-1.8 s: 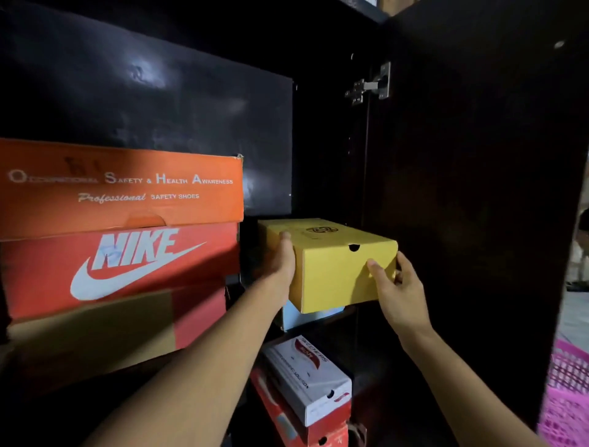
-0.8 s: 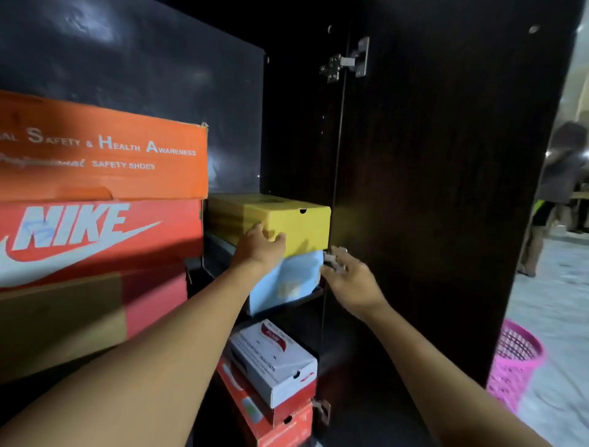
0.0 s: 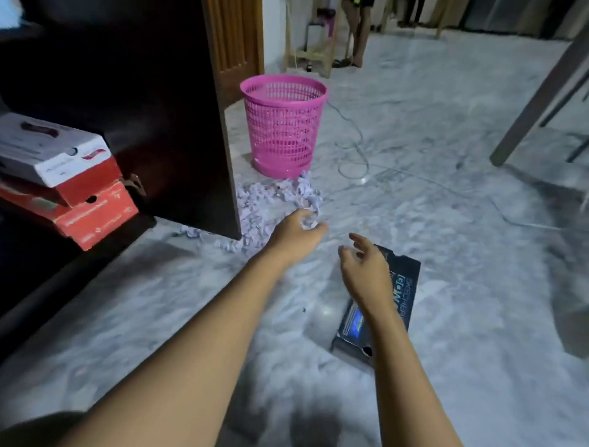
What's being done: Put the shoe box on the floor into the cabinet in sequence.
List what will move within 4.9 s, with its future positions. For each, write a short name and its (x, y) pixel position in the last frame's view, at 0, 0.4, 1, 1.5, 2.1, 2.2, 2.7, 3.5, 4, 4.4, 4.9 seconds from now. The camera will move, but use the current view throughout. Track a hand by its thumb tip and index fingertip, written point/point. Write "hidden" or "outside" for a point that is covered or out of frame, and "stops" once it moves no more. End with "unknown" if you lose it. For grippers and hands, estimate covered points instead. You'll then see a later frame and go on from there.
black Skechers shoe box: (391, 300) (382, 303) (361, 314) (354, 299) (178, 215) (106, 158) hidden outside outside outside hidden
left hand: (328, 221)/(316, 212) (356, 288)/(347, 291) (346, 299)/(350, 315) (339, 291)/(325, 309) (171, 212)/(187, 237) (100, 157)/(135, 192) outside unknown
right hand: (341, 245)/(346, 234) (390, 302)/(400, 297) (385, 321)/(368, 317) (375, 313)/(367, 295) (241, 203)/(218, 187) (195, 154)/(165, 136) outside outside outside outside outside

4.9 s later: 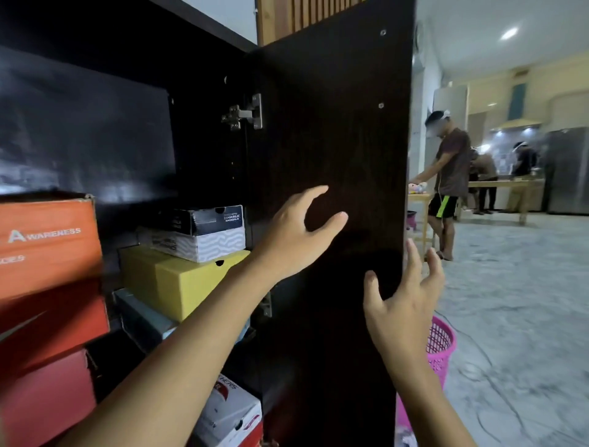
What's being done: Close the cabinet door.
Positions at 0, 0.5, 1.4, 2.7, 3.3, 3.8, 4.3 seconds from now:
dark wooden cabinet door: (331, 240) (311, 228) (208, 259) (204, 290) stops
left hand: (342, 213)/(329, 184) (369, 222)/(340, 168) (147, 221)/(112, 165) (54, 336)/(48, 327) unknown
right hand: (370, 274)/(405, 243) (341, 290)/(351, 263) (128, 308)/(176, 258) (93, 444)/(81, 400) unknown

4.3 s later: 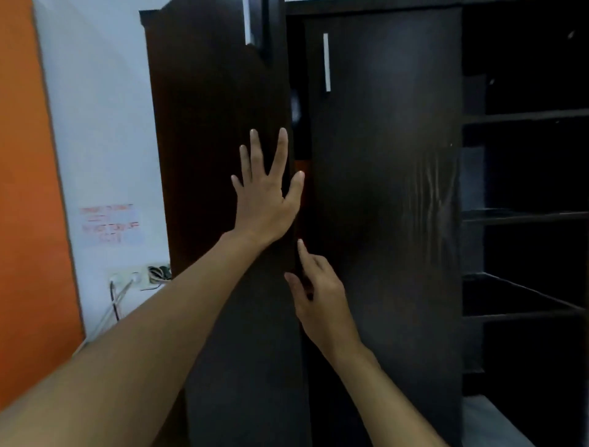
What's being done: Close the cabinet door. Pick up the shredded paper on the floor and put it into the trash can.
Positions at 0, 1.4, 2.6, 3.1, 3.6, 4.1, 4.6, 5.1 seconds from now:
dark wooden cabinet door: (235, 221) (237, 226) outside hidden hidden hidden hidden hidden
left hand: (301, 173)/(280, 127) (274, 229)/(283, 191) outside outside outside outside outside outside
right hand: (287, 277)/(299, 237) (291, 273)/(301, 234) outside outside outside outside outside outside

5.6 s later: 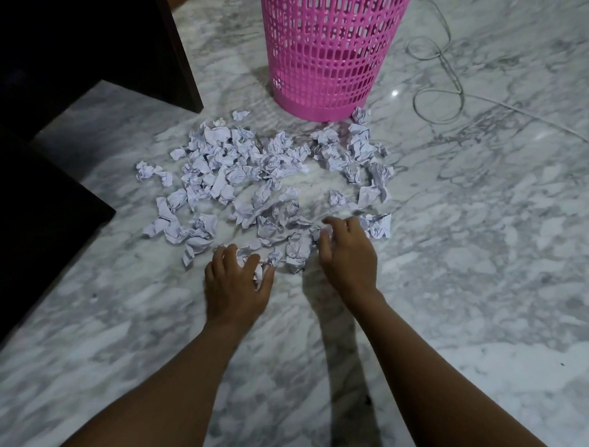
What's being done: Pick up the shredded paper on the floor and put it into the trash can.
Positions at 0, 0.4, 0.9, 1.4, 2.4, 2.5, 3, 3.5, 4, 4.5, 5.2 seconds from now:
handful of crumpled paper scraps: (250, 265) (254, 257) (254, 250) (255, 249) (223, 252) (223, 249) (222, 247) (209, 236) (216, 239) (222, 235) (163, 208)
wad of crumpled paper scraps: (329, 235) (309, 244) (300, 253) (326, 233) (288, 228) (293, 222) (253, 217) (240, 249) (248, 263) (278, 232) (274, 215)
left hand: (268, 269)/(253, 260) (275, 262)/(258, 249) (265, 255)/(263, 234) (257, 262)/(258, 248) (229, 264)/(224, 249) (228, 261)/(223, 248) (230, 254)/(224, 244) (228, 257)/(219, 235) (228, 248)/(206, 210) (230, 241)/(219, 234) (173, 207)/(124, 196)
right hand: (325, 232)/(326, 224) (290, 253)/(314, 227) (293, 258)/(296, 251) (317, 240)/(323, 221) (282, 235)/(292, 223) (285, 227)/(296, 215) (252, 232)/(263, 209) (242, 267)/(239, 235) (240, 275)/(243, 258) (269, 244)/(269, 234) (263, 223)/(267, 223)

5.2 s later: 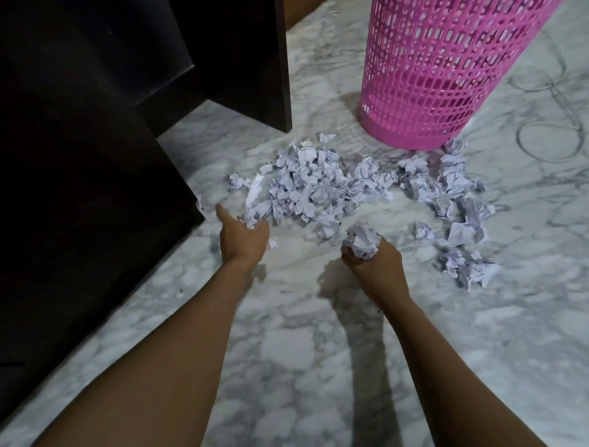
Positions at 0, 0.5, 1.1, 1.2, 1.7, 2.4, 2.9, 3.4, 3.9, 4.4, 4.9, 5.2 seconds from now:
pink plastic trash basket: (440, 65) (440, 65) (440, 65) (440, 65) (440, 65) (440, 65) (440, 65) (440, 65) (454, 24) (449, 32) stops
handful of crumpled paper scraps: (253, 219) (258, 227) (221, 249) (223, 248) (229, 248) outside outside (415, 94) stops
wad of crumpled paper scraps: (362, 241) (360, 246) (338, 238) (339, 239) (341, 235) outside outside (426, 108) stops
handful of crumpled paper scraps: hidden hidden hidden hidden hidden hidden hidden hidden hidden (467, 221) (441, 229) (462, 241)
wad of crumpled paper scraps: hidden hidden hidden hidden hidden hidden hidden hidden hidden (492, 250) (472, 260) (492, 251)
left hand: (262, 219)/(221, 203) (263, 237)/(257, 238) (223, 269)/(207, 255) (228, 268)/(220, 258) (229, 262)/(232, 255) outside outside outside (465, 0)/(459, 6) (475, 61)/(466, 19) (427, 247)/(429, 231) (429, 247)/(430, 243)
right hand: (347, 247)/(352, 248) (343, 252)/(348, 253) (322, 250)/(330, 256) (323, 252)/(330, 254) (322, 247)/(330, 250) outside outside outside outside/(504, 5) (498, 156)/(500, 150) (460, 277)/(472, 252) (489, 264)/(486, 256)

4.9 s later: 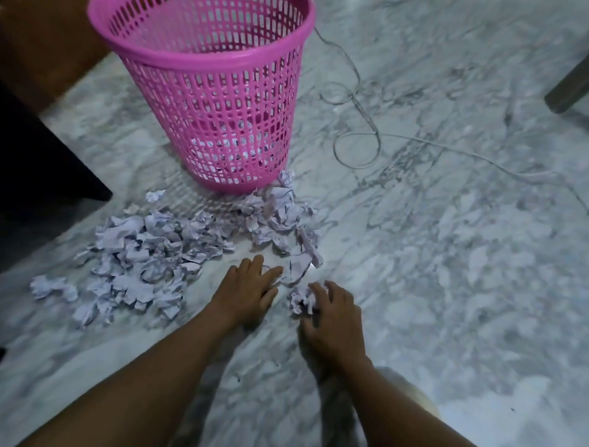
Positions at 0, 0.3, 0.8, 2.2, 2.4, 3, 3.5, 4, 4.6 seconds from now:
handful of crumpled paper scraps: (274, 275) (290, 284) (294, 298) (253, 261) (257, 264) (259, 222) (263, 223) (265, 218) (271, 211)
wad of crumpled paper scraps: (302, 300) (315, 286) (304, 261) (274, 198) (269, 203) (287, 188) (283, 180) (284, 179) (277, 182)
left hand: (274, 289)/(277, 268) (275, 289)/(274, 287) (318, 307)/(284, 285) (261, 268)/(262, 246) (275, 273)/(263, 262) (264, 215)/(251, 217) (282, 233)/(257, 218) (276, 228)/(259, 219) (275, 222)/(268, 215)
right hand: (303, 313)/(311, 282) (324, 290)/(319, 285) (290, 269)/(306, 249) (274, 205)/(283, 178) (259, 219)/(270, 188) (284, 199)/(291, 177) (283, 182)/(290, 176) (279, 179)/(287, 174) (276, 185)/(280, 176)

